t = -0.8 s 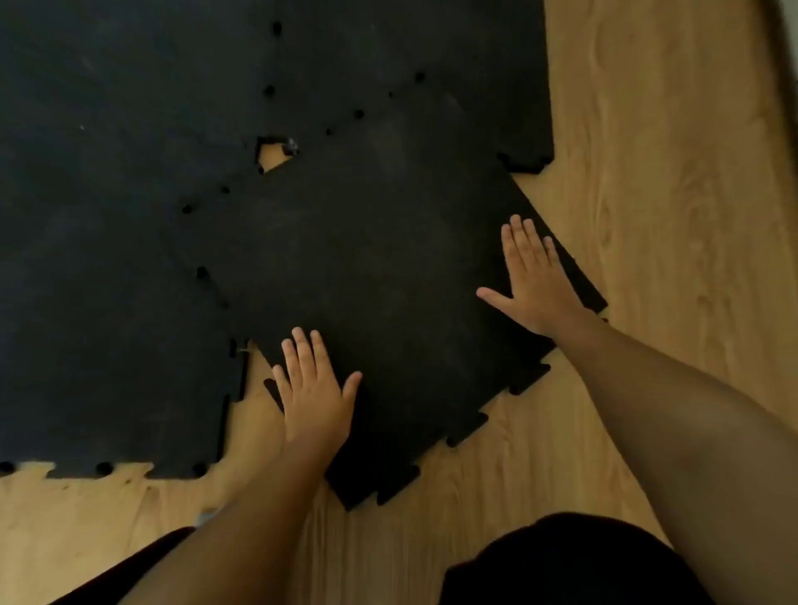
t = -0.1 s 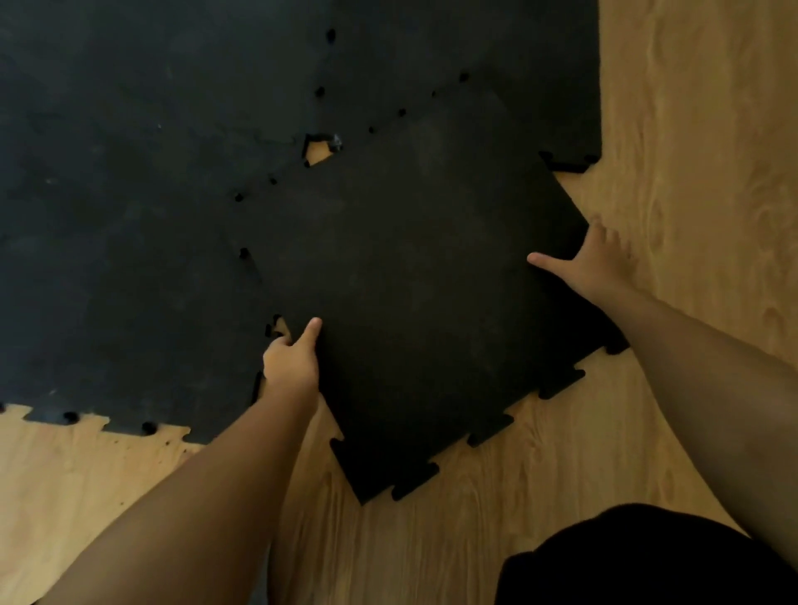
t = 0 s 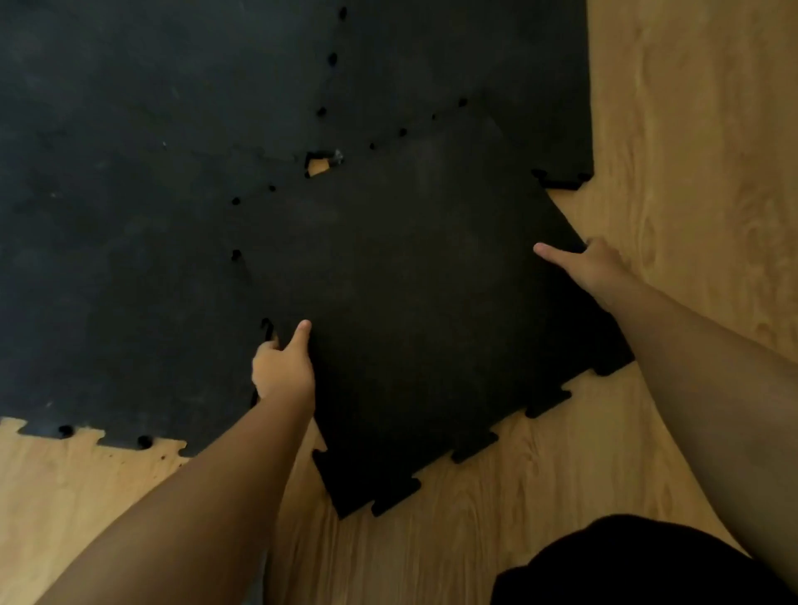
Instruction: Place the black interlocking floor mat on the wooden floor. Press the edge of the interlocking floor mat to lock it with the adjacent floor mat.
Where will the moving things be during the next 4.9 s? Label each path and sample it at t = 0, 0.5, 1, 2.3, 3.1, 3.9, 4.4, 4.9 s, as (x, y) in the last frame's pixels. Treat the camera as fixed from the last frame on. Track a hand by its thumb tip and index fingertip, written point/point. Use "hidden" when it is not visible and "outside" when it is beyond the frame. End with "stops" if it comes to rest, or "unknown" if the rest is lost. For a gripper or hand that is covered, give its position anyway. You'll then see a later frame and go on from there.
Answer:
black interlocking floor mat tile: (418, 297) (439, 313) (447, 318) (440, 287) stops
left hand: (300, 320)/(271, 340) (306, 292)/(279, 295) (309, 290)/(288, 301) (180, 376)/(151, 365) (287, 375)/(244, 351) (317, 298)/(290, 269) (313, 294)/(290, 267) (280, 285)/(247, 270)
right hand: (534, 247)/(591, 245) (585, 323)/(611, 358) (590, 341)/(617, 374) (537, 300)/(595, 285) (266, 293)/(262, 253) (261, 242)/(252, 228) (264, 236)/(248, 207) (234, 245)/(231, 211)

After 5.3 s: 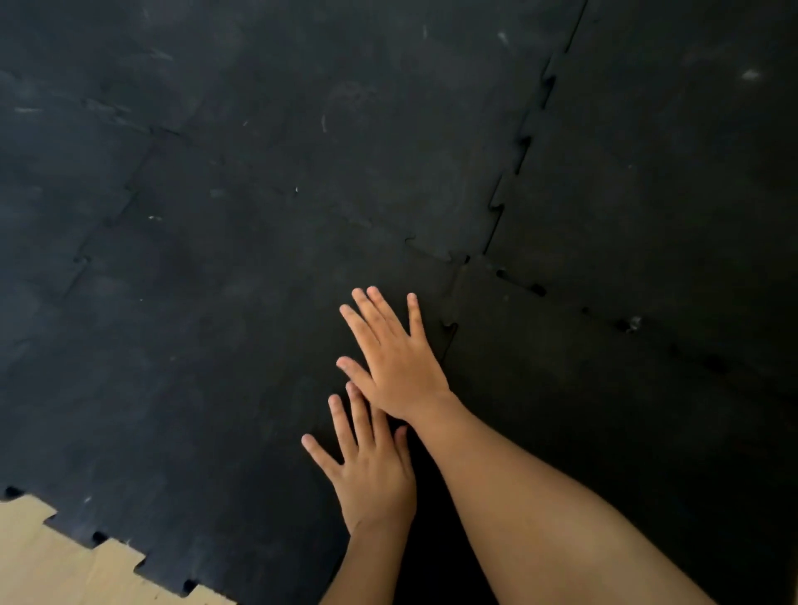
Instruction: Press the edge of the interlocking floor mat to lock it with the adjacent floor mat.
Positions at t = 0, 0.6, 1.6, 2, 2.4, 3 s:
left hand: (399, 423)/(367, 391) (444, 384)/(415, 343) (529, 236)/(521, 197) (578, 274)/(587, 227) (630, 321)/(635, 273) (687, 369)/(704, 311)
right hand: (342, 355)/(348, 302) (432, 292)/(448, 246) (549, 231)/(579, 206) (660, 292)/(707, 262) (662, 308)/(700, 274) (749, 346)/outside

